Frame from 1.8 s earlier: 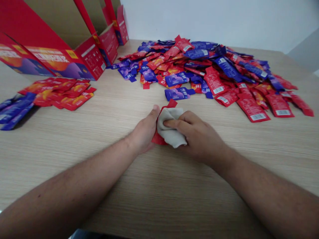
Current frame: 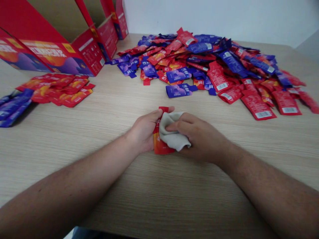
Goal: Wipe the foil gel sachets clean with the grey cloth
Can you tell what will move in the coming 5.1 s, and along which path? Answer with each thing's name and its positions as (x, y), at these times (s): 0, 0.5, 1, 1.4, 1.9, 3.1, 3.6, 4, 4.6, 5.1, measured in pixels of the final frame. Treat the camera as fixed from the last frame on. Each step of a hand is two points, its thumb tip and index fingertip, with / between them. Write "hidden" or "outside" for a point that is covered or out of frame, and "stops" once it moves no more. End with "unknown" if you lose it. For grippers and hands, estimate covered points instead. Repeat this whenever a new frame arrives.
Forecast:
light grey cloth: (173, 133) (180, 122) (189, 113) (191, 112) (202, 109) (177, 122) (177, 121) (168, 135) (167, 138) (175, 127)
red foil gel sachet: (160, 135) (163, 139) (157, 132) (159, 131) (168, 128) (164, 127) (163, 122) (162, 111) (163, 112) (161, 123)
left hand: (165, 111)/(174, 111) (164, 107)/(182, 118) (154, 102)/(178, 111) (161, 112)/(167, 112) (168, 111)/(165, 113) (161, 106)/(179, 114) (158, 100)/(176, 105) (157, 100)/(169, 106) (159, 101)/(171, 106) (159, 101)/(172, 106)
right hand: (176, 142)/(167, 130) (178, 131)/(170, 117) (185, 115)/(182, 108) (186, 113)/(185, 107) (190, 113)/(189, 103) (174, 134)/(168, 121) (177, 130)/(171, 116) (170, 144)/(160, 131) (171, 145)/(161, 133) (173, 141)/(164, 129)

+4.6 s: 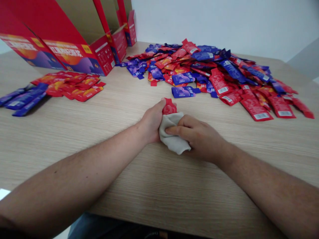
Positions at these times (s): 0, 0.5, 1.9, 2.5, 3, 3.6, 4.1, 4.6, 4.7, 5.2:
light grey cloth: (172, 133) (179, 123) (175, 129) (179, 120) (181, 120) (177, 127) (176, 127) (174, 135) (178, 127) (181, 123)
red foil gel sachet: (169, 110) (166, 120) (167, 110) (168, 132) (168, 132) (163, 132) (163, 125) (166, 116) (165, 129) (167, 137)
left hand: (165, 99)/(176, 104) (165, 100)/(177, 104) (163, 98)/(180, 105) (168, 101)/(185, 112) (167, 101)/(186, 112) (166, 99)/(186, 111) (163, 98)/(184, 108) (163, 98)/(182, 107) (166, 99)/(183, 108) (171, 101)/(186, 112)
right hand: (176, 140)/(166, 129) (177, 137)/(169, 125) (177, 136)/(169, 125) (181, 127)/(175, 114) (181, 126)/(176, 113) (177, 135)/(171, 124) (175, 140)/(168, 129) (177, 141)/(171, 131) (178, 136)/(172, 125) (181, 129)/(175, 116)

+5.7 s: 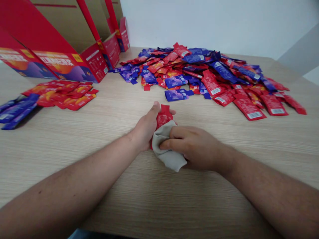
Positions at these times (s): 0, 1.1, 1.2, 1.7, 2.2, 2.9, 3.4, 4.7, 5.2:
light grey cloth: (167, 148) (191, 113) (196, 110) (182, 119) (172, 132) (172, 135) (175, 126) (177, 124) (191, 111)
red foil gel sachet: (162, 120) (165, 131) (167, 131) (169, 137) (158, 133) (159, 141) (162, 140) (164, 138) (161, 139)
left hand: (156, 100)/(175, 112) (168, 110)/(168, 114) (171, 112)/(168, 114) (170, 112)/(178, 119) (160, 105)/(174, 111) (165, 107)/(177, 113) (166, 107)/(174, 116) (166, 108)/(177, 117) (169, 114)/(174, 116)
right hand: (172, 153)/(162, 147) (184, 114)/(183, 109) (186, 114)/(185, 106) (180, 126)/(176, 116) (173, 141)/(167, 130) (171, 143)/(165, 132) (176, 134)/(171, 121) (178, 133)/(171, 121) (186, 113)/(186, 108)

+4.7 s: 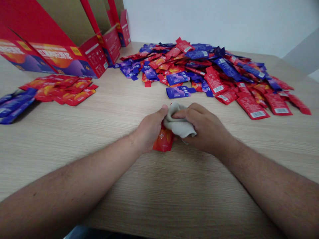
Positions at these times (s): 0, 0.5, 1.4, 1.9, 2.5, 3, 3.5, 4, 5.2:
light grey cloth: (178, 122) (192, 109) (179, 121) (173, 129) (173, 127) (170, 135) (169, 136) (180, 113) hidden
red foil gel sachet: (164, 136) (161, 136) hidden hidden (160, 133) (158, 117) (159, 127) (164, 129) (94, 92)
left hand: (167, 106)/(178, 114) (170, 112)/(175, 114) unknown
right hand: (178, 131)/(172, 119) (187, 110)/(187, 105) (176, 130)/(173, 119) (173, 135)/(169, 122) (171, 140)/(166, 127) (171, 147)/(163, 136) (170, 141)/(164, 128) (179, 123)/(175, 112) unknown

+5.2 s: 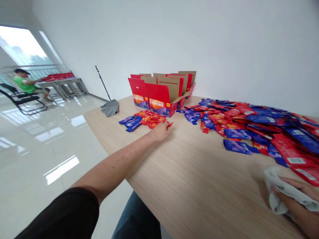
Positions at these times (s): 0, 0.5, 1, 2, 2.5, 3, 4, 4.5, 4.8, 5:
light grey cloth: hidden hidden (274, 190) (275, 179) (280, 178) (268, 178) (246, 178) (241, 186) (241, 186) (248, 177)
blue foil gel sachet: (238, 147) (238, 147) (238, 147) (240, 145) (231, 153) (234, 166) (233, 182) (229, 187) (229, 188) (233, 181)
left hand: (170, 131)/(171, 130) (156, 109)/(153, 106) (153, 113)/(152, 107) (234, 145)/(230, 137) (231, 152)/(226, 147) (232, 162)/(242, 165) (231, 159)/(248, 171) (235, 160)/(251, 173) (235, 160)/(251, 174) (233, 161)/(248, 173)

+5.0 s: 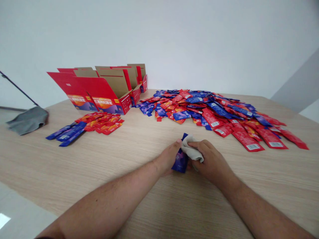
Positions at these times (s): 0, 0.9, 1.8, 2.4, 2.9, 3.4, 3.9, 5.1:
light grey cloth: (191, 149) (188, 152) (186, 157) (187, 156) (189, 150) (185, 157) (190, 147) (187, 152)
blue foil gel sachet: (181, 158) (180, 160) (178, 165) (178, 164) (179, 159) (175, 163) (178, 158) (177, 160)
left hand: (180, 140)/(192, 146) (181, 139)/(191, 146) (181, 139)/(191, 146) (182, 138)/(191, 146) (179, 139)/(191, 145) (176, 137)/(191, 145) stops

